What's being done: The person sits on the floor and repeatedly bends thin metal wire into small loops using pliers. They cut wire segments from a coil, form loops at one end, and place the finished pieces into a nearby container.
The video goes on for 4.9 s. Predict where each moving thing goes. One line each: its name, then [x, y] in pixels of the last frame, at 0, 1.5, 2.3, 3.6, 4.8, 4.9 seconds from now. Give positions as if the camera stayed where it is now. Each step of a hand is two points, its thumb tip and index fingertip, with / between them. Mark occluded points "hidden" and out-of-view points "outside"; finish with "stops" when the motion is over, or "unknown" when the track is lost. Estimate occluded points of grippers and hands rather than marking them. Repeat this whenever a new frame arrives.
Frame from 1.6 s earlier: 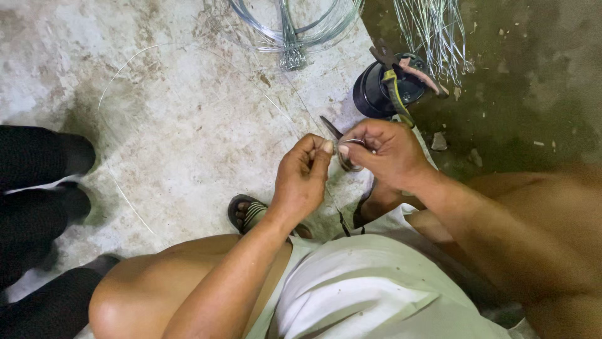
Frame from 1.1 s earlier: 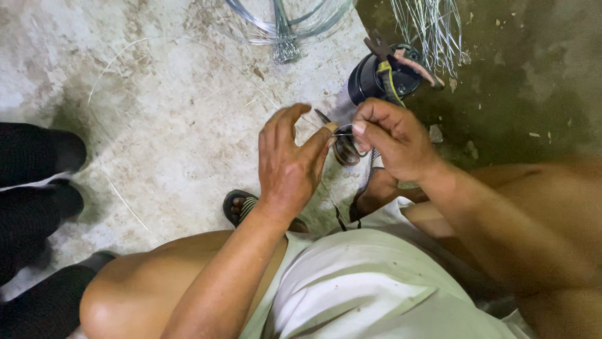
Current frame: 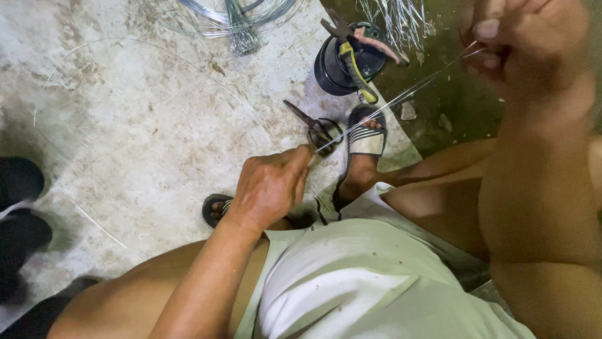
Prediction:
thin silver wire strand: [362, 121] [302, 128] [260, 142] [271, 123] [294, 132] [292, 132]
left hand: [307, 162]/[305, 158] [298, 137]/[301, 140] [239, 142]/[241, 147] [265, 135]/[283, 123] [285, 140]/[300, 153] [285, 138]/[299, 152]
right hand: [488, 25]/[499, 50] [334, 166]/[330, 159] [308, 99]/[298, 84] [289, 139]/[283, 163] [293, 154]/[297, 168] [293, 157]/[293, 164]

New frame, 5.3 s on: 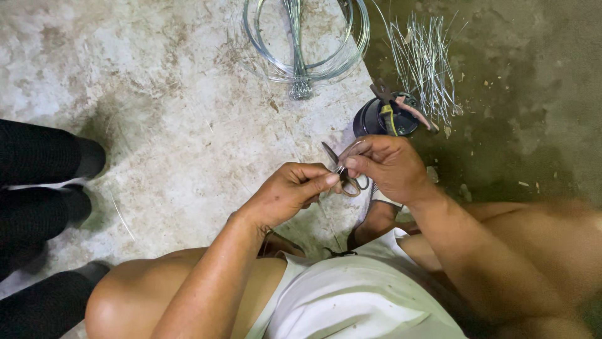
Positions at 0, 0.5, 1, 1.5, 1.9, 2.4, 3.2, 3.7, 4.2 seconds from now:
left hand: [337, 174]/[339, 188] [327, 162]/[330, 151] [326, 166]/[327, 155] [329, 165]/[327, 157] [329, 168]/[327, 161] [328, 170]/[328, 159] [329, 173]/[331, 162] [330, 177]/[332, 165] [328, 184]/[333, 174]
right hand: [347, 160]/[341, 157] [347, 150]/[344, 155] [359, 154]/[348, 150] [362, 153]/[354, 154] [359, 154]/[354, 155] [362, 151]/[357, 152] [362, 149]/[357, 151] [353, 168]/[343, 160] [351, 171]/[348, 173]

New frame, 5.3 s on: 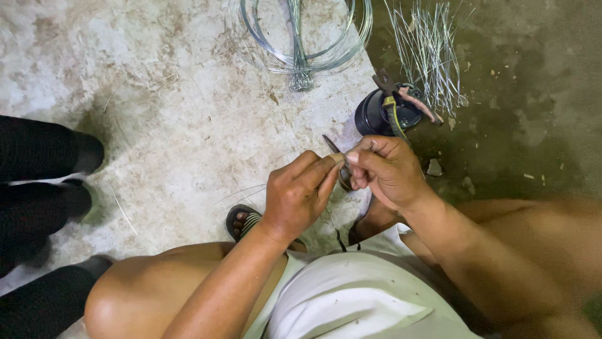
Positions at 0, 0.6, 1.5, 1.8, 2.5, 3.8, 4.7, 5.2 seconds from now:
thin silver wire strand: [344, 157] [341, 163] [337, 155] [336, 155] [342, 174] [339, 161] [334, 157] [345, 176]
left hand: [337, 168]/[338, 156] [331, 170]/[333, 166] [330, 163]/[333, 160] [330, 160]/[333, 157] [335, 179]/[336, 172] [331, 167]/[331, 161] [322, 165]/[323, 158] [336, 182]/[336, 176]
right hand: [354, 154]/[357, 162] [366, 163]/[359, 160] [350, 157]/[350, 152] [343, 160]/[344, 157] [349, 165]/[349, 161] [350, 166]/[352, 161] [347, 172]/[340, 171] [353, 169]/[357, 164]

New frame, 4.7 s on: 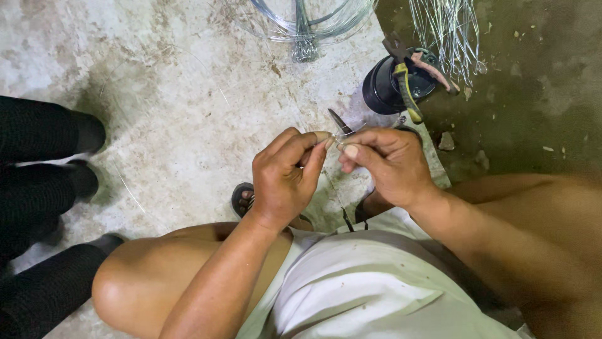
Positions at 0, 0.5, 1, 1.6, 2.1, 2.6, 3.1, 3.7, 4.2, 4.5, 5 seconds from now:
thin silver wire strand: [337, 137] [348, 156] [346, 156] [347, 146] [357, 171] [358, 172] [352, 165] [355, 170] [357, 174] [350, 159] [351, 162]
left hand: [324, 145]/[325, 137] [339, 163]/[338, 156] [336, 161]/[337, 156] [337, 157]/[335, 149] [348, 178]/[347, 171] [346, 180]/[350, 172] [337, 174]/[340, 167] [337, 183]/[340, 173] [342, 184]/[346, 176] [339, 165]/[335, 166] [342, 169]/[340, 168]
right hand: [351, 152]/[344, 151] [357, 148]/[361, 143] [356, 156]/[351, 162] [358, 159]/[360, 153] [359, 164]/[357, 163] [366, 163]/[364, 167] [376, 171]/[366, 148] [358, 174]/[364, 159] [364, 182]/[360, 177] [358, 169]/[363, 150] [361, 166]/[363, 156]

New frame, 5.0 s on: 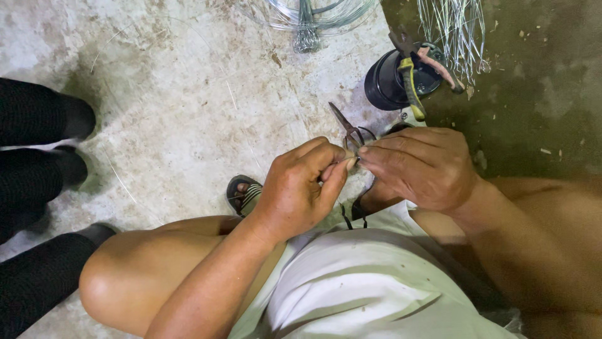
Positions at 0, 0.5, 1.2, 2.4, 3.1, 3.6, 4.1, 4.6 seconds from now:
thin silver wire strand: [357, 157] [358, 161] [355, 164] [360, 158] [379, 145] [407, 97] [277, 69] [260, 41]
left hand: [347, 165]/[345, 163] [346, 168]/[343, 166] [347, 172]/[341, 171] [344, 167]/[343, 162] [365, 158]/[370, 154] [362, 143]/[370, 141] [285, 93]/[303, 89] [271, 77]/[282, 66]
right hand: [366, 162]/[369, 151] [371, 165]/[365, 158] [366, 168]/[365, 161] [373, 164]/[372, 152] [436, 107]/[471, 131] unknown

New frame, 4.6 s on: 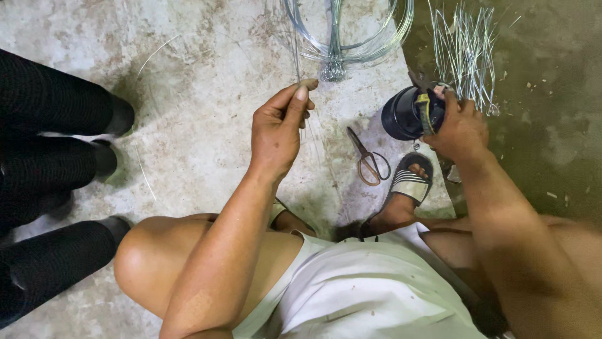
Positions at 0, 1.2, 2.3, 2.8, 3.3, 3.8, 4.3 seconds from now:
thin silver wire strand: [297, 64] [252, 67] [216, 86] [214, 86] [215, 86] [216, 87] [274, 78]
pliers with yellow and pink handles: [428, 101] [371, 119] [319, 157] [317, 153] [318, 152] [319, 153] [312, 186]
left hand: [303, 94]/[312, 86] [283, 99]/[289, 91] [266, 104]/[269, 97] [267, 104]/[270, 99] [268, 106]/[272, 99] [270, 107]/[273, 100] [281, 98]/[283, 91]
right hand: [420, 143]/[451, 89] [373, 156]/[367, 138] [321, 189]/[311, 191] [314, 184]/[310, 190] [314, 182]/[311, 188] [318, 183]/[315, 192] [327, 214]/[323, 212]

